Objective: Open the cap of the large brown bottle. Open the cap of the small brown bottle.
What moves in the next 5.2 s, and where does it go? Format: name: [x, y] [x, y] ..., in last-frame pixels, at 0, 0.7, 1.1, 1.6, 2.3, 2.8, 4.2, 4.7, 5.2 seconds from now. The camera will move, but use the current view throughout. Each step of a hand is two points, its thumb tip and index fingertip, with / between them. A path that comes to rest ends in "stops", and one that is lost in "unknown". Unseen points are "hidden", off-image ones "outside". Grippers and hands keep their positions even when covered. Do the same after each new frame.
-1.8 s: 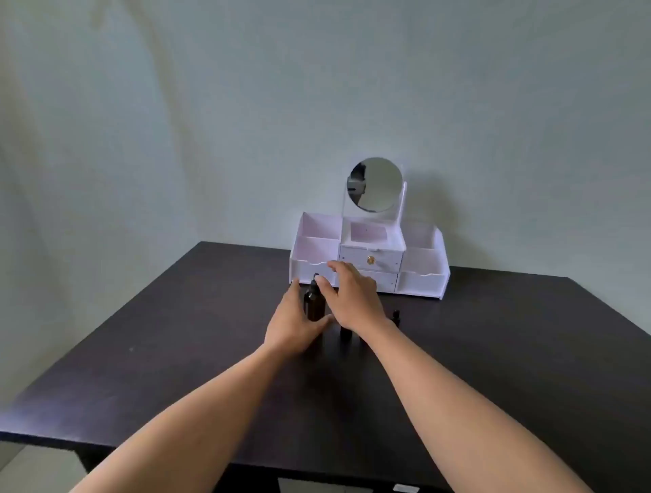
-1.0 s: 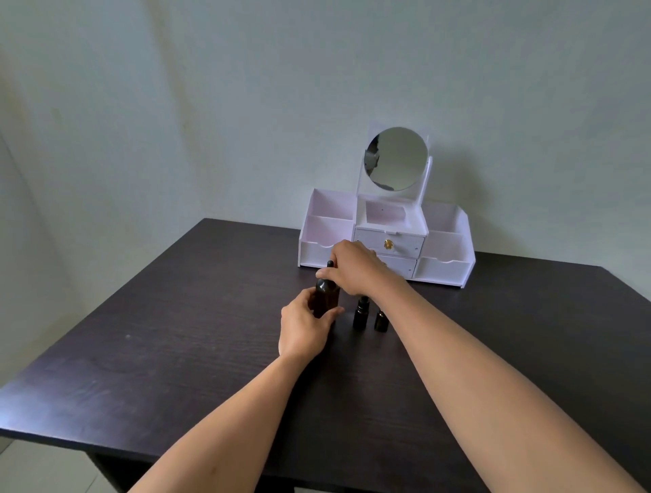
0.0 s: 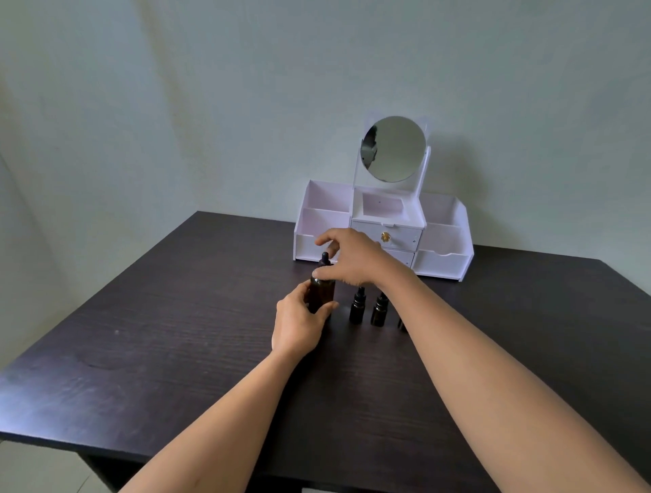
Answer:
small brown bottle: [357, 312] [357, 312] [357, 312] [357, 312] [357, 312] [338, 322] [312, 328] stops
small black dropper cap with glass pipette: [360, 295] [360, 295] [360, 295] [360, 295] [360, 295] [342, 302] [314, 312] stops
left hand: [336, 300]/[318, 280] [336, 299]/[316, 278] [335, 299]/[317, 276] [334, 299]/[317, 277] [334, 301]/[318, 276] [329, 328]/[294, 287] [327, 329]/[314, 324] stops
right hand: [313, 270]/[316, 243] [321, 268]/[313, 237] [316, 259]/[314, 230] [317, 264]/[310, 234] [348, 279]/[344, 265] [335, 305]/[337, 300] [312, 323]/[302, 307] [303, 312]/[306, 300] [313, 305]/[301, 293]

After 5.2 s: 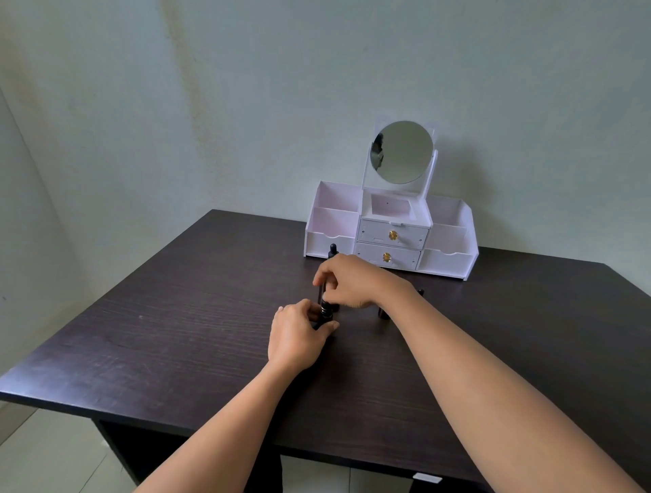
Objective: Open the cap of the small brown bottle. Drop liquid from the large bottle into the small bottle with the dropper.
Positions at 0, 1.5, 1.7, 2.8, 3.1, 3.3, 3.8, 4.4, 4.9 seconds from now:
small black dropper cap with glass pipette: [327, 305] [338, 282] [359, 275] [347, 291] stops
right hand: [324, 295]/[314, 284] [333, 269]/[333, 264] [356, 261]/[355, 258] [354, 264]/[346, 258] [330, 244]/[336, 248] stops

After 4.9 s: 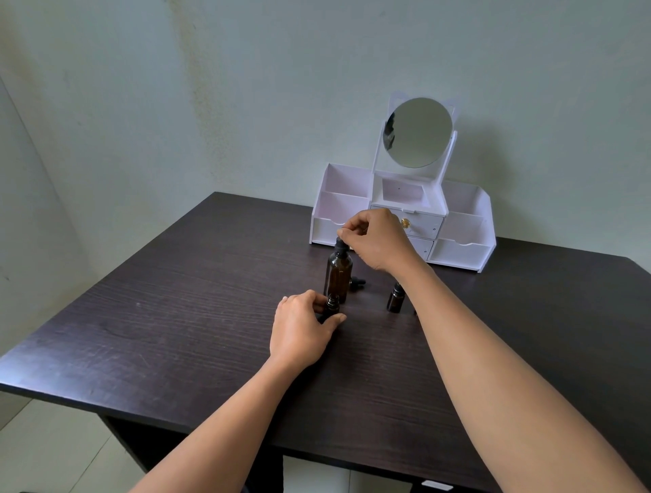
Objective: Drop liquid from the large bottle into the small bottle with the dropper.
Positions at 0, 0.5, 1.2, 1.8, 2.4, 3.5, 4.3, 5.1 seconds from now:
large black dropper cap with glass pipette: [342, 245] [343, 245] [342, 245] [342, 246] [356, 207] [348, 227] [344, 229] [355, 203]
right hand: [340, 230]/[343, 233] [341, 230]/[343, 234] [341, 230]/[343, 235] [338, 236]/[343, 238] [358, 193]/[357, 200] [347, 214]/[348, 218] [343, 217]/[344, 220] [355, 191]/[356, 195]

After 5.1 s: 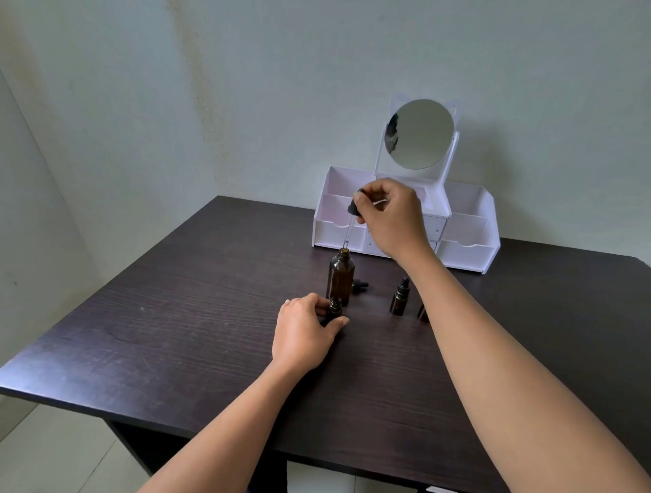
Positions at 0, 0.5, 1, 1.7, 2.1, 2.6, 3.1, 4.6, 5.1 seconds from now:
large black dropper cap with glass pipette: [356, 206] [363, 213] [347, 244] [340, 257] [337, 256] [338, 257] [340, 258] [351, 225] [350, 227]
right hand: [355, 194]/[357, 198] [365, 200]/[366, 203] [347, 230]/[349, 232] [338, 244]/[339, 247] [333, 246]/[336, 236] [336, 245]/[336, 243] [333, 251]/[342, 245] [354, 215]/[354, 215] [352, 215]/[354, 217]

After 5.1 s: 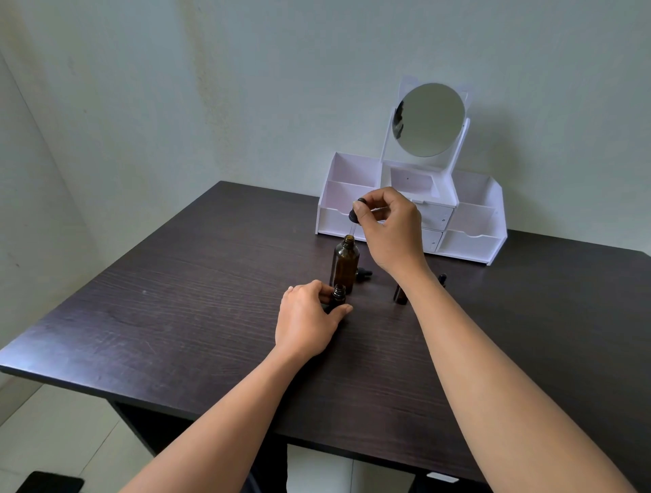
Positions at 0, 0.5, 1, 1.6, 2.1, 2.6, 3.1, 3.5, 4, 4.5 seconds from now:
large black dropper cap with glass pipette: [356, 213] [358, 213] [352, 220] [351, 227] [351, 227] [351, 229] [359, 200] [375, 172] [357, 222] [349, 237]
right hand: [359, 201]/[360, 203] [362, 202]/[361, 203] [353, 207]/[353, 209] [351, 213]/[352, 216] [352, 213]/[352, 215] [352, 214]/[352, 218] [360, 188]/[360, 193] [380, 157]/[380, 162] [359, 208]/[360, 210] [350, 224]/[351, 225]

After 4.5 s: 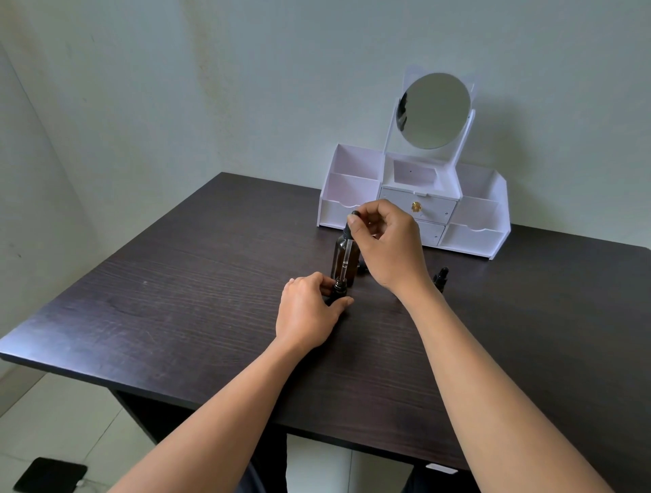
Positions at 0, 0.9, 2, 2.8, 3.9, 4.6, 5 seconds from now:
large black dropper cap with glass pipette: [351, 229] [347, 230] [349, 232] [376, 180] [356, 205] [353, 211] [354, 214]
right hand: [352, 215]/[353, 216] [345, 219]/[347, 213] [341, 221]/[350, 221] [373, 171]/[382, 168] [356, 188]/[356, 195] [351, 195]/[354, 200] [352, 198]/[355, 204]

